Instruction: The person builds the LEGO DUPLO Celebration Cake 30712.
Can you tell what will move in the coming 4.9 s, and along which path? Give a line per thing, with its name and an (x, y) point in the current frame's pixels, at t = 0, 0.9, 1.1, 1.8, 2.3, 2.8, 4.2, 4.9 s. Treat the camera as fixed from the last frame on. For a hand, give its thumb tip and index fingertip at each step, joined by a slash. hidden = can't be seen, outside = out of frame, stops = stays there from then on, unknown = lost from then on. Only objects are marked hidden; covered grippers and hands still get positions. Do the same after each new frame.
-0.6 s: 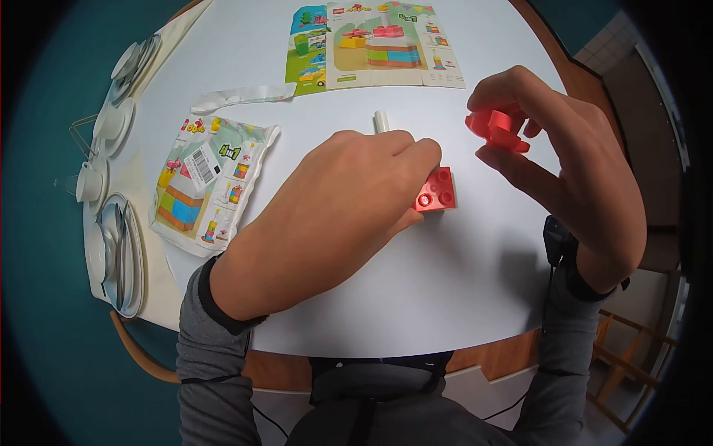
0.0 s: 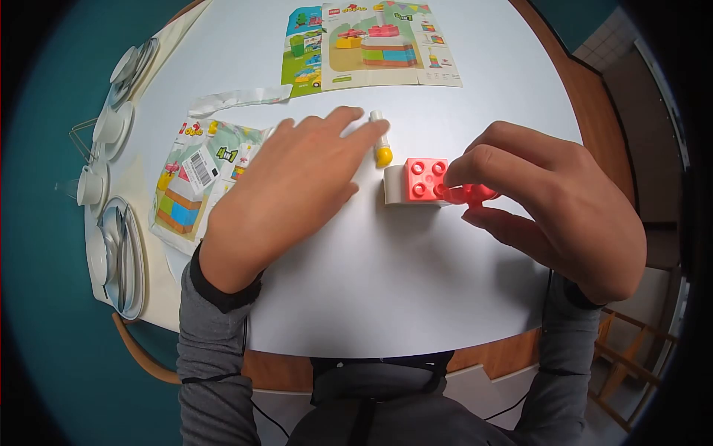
coral pink flower piece: (469, 193) (482, 167) (482, 168) (460, 177) (466, 184) (491, 186) (416, 289) (380, 280)
white toy candle with yellow flame: (381, 140) (365, 165) (409, 180) (433, 153) (433, 174) (434, 182) (418, 139) (418, 139)
yellow 2x2 brick: hidden (307, 199) (307, 199) (307, 199) (307, 199) (307, 199) (321, 168) (352, 264)
left hand: (344, 182)/(376, 127) (347, 179)/(357, 139) (400, 199)/(413, 159) (429, 166)/(435, 135) (421, 189)/(428, 155) (419, 186)/(429, 158) (324, 226)/(327, 181) (339, 306)/(318, 244)
right hand: (483, 210)/(469, 176) (486, 177)/(471, 149) (484, 178)/(472, 149) (477, 181)/(464, 161) (500, 186)/(494, 178) (517, 183)/(516, 174) (417, 288)/(407, 262) (373, 295)/(375, 250)

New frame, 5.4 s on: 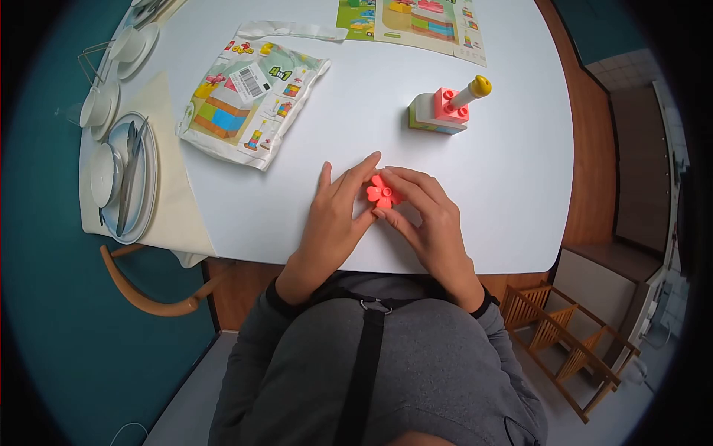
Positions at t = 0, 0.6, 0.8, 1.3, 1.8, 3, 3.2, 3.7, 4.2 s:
coral pink flower piece: (384, 192) (381, 196) (381, 196) (388, 195) (390, 187) (385, 177) (381, 172) (391, 165) (393, 90)
left hand: (380, 205)/(377, 151) (378, 201)/(380, 164) (378, 201)/(379, 165) (381, 203)/(383, 165) (385, 205)/(382, 164) (379, 192)/(373, 151) (368, 194)/(363, 149) (378, 174)/(390, 141) (357, 179)/(343, 122)
right hand: (379, 209)/(385, 170) (384, 200)/(386, 171) (387, 199)/(389, 170) (380, 213)/(391, 170) (386, 203)/(395, 163) (394, 224)/(409, 165) (438, 220)/(453, 159) (503, 100)/(517, 24) (578, 77)/(586, 42)

